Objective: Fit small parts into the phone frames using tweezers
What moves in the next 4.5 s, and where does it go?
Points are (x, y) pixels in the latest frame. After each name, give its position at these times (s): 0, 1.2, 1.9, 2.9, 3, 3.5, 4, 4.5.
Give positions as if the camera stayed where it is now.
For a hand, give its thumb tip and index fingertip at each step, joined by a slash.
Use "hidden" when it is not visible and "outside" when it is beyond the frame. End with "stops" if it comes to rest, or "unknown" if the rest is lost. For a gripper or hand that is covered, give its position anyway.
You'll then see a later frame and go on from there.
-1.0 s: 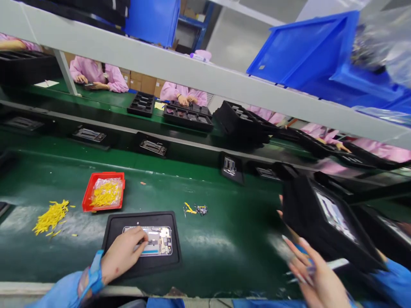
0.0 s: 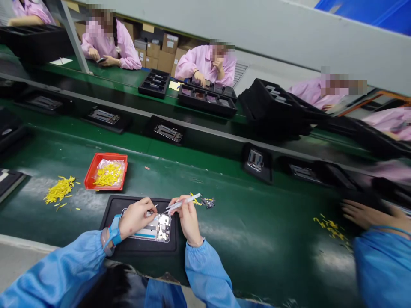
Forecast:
silver tweezers: (182, 203) (177, 212) (188, 214) (175, 211) (173, 210) stops
left hand: (153, 214)/(155, 217) (154, 214)/(157, 218) (150, 219)/(157, 217) (149, 212)/(151, 216) (150, 211)/(151, 215) (145, 213)/(148, 217) (142, 220)/(149, 218) (141, 221)/(149, 218)
right hand: (184, 199)/(178, 202) (166, 213)/(168, 213) (175, 212)/(179, 212) (163, 212)/(167, 209) (161, 213)/(165, 210) (158, 212)/(156, 214) stops

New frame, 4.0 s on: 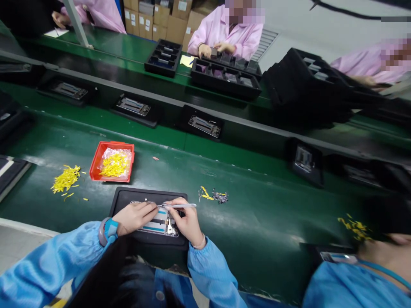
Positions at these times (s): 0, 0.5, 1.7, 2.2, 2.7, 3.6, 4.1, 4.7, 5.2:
silver tweezers: (179, 206) (180, 206) (180, 206) (185, 208) (180, 206) (196, 219) (202, 222) (185, 209) (170, 211)
right hand: (167, 206)/(167, 208) (168, 207)/(168, 209) (169, 207)/(168, 208) (172, 207)/(174, 209) (169, 206)/(168, 208) (196, 222)/(190, 220) (200, 216)/(187, 217) (182, 206)/(176, 204) (165, 211)/(159, 208)

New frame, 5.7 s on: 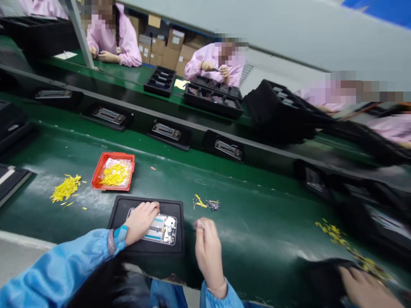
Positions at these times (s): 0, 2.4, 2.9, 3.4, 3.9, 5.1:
black tray with phone frame: (226, 148) (203, 167) (146, 228) (153, 225) stops
silver tweezers: hidden (217, 191) (208, 200) (200, 209) (184, 219) (163, 216)
right hand: (201, 224)/(193, 229) (210, 192)/(206, 190) (164, 226)/(169, 223) (195, 206)/(194, 209) (169, 212)/(165, 210) (164, 213)/(153, 209)

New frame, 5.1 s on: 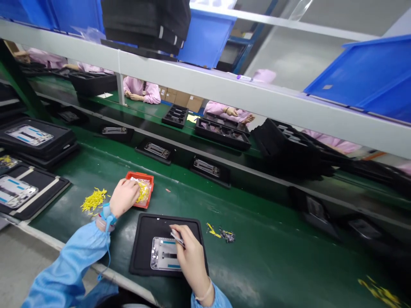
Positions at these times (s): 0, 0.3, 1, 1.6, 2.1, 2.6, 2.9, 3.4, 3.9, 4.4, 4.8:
silver tweezers: (177, 239) (180, 237) (170, 240) (159, 194) (160, 217) (173, 273) (178, 279) (195, 250) (213, 246) (207, 256) (207, 256)
small black part with thin cable: hidden hidden (163, 229) (137, 218) (138, 219) (167, 257) (171, 266) (176, 257) (181, 250) stops
left hand: (138, 188)/(139, 192) (136, 191)/(139, 193) (159, 227)/(162, 232) (135, 220)/(139, 221) (139, 221)/(139, 219) (160, 256)/(166, 255) (163, 264)/(166, 272) (173, 263)/(174, 270) (175, 251)/(178, 255) stops
right hand: (179, 236)/(168, 230) (179, 233)/(171, 228) (169, 236)/(164, 228) (157, 194)/(152, 194) (145, 219)/(146, 216) (173, 269)/(167, 267) (177, 278)/(171, 278) (194, 250)/(188, 250) (221, 238)/(205, 248) (197, 254)/(200, 254) (196, 255)/(199, 255)

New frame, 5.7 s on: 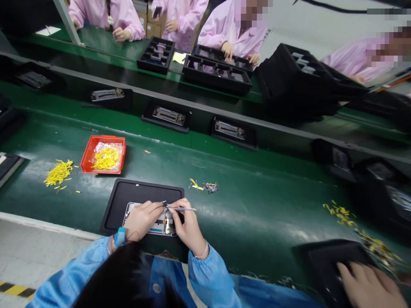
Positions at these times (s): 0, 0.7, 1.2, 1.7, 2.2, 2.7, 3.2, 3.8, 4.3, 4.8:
silver tweezers: (180, 209) (182, 205) (184, 205) (183, 205) (181, 213) (189, 203) (191, 204) (189, 202) (178, 203) (178, 205)
left hand: (161, 210)/(163, 210) (156, 218)/(164, 211) (155, 218)/(163, 211) (155, 218)/(164, 211) (156, 215)/(164, 209) (159, 213)/(165, 209) (159, 212)/(165, 209) (157, 213)/(165, 209) (155, 205)/(158, 208) (151, 204)/(156, 208)
right hand: (174, 209)/(171, 209) (173, 208)/(172, 205) (174, 208)/(172, 207) (174, 208)/(172, 206) (174, 212)/(172, 211) (178, 207)/(184, 200) (180, 206)/(188, 202) (178, 205)/(187, 201) (170, 206)/(176, 202) (170, 206)/(174, 203)

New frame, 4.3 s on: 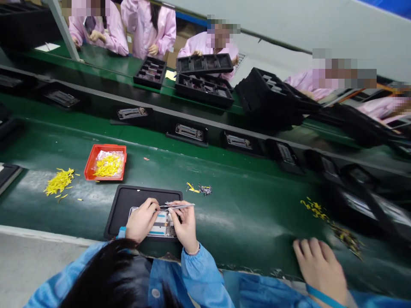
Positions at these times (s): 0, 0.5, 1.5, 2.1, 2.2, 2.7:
left hand: (155, 210)/(158, 213) (152, 209)/(156, 213) (152, 208)/(155, 213) (147, 215)/(157, 214) (147, 214)/(157, 213) (148, 211)/(156, 211)
right hand: (170, 210)/(176, 206) (171, 209)/(174, 206) (166, 209)/(167, 209) (168, 208)/(170, 206) stops

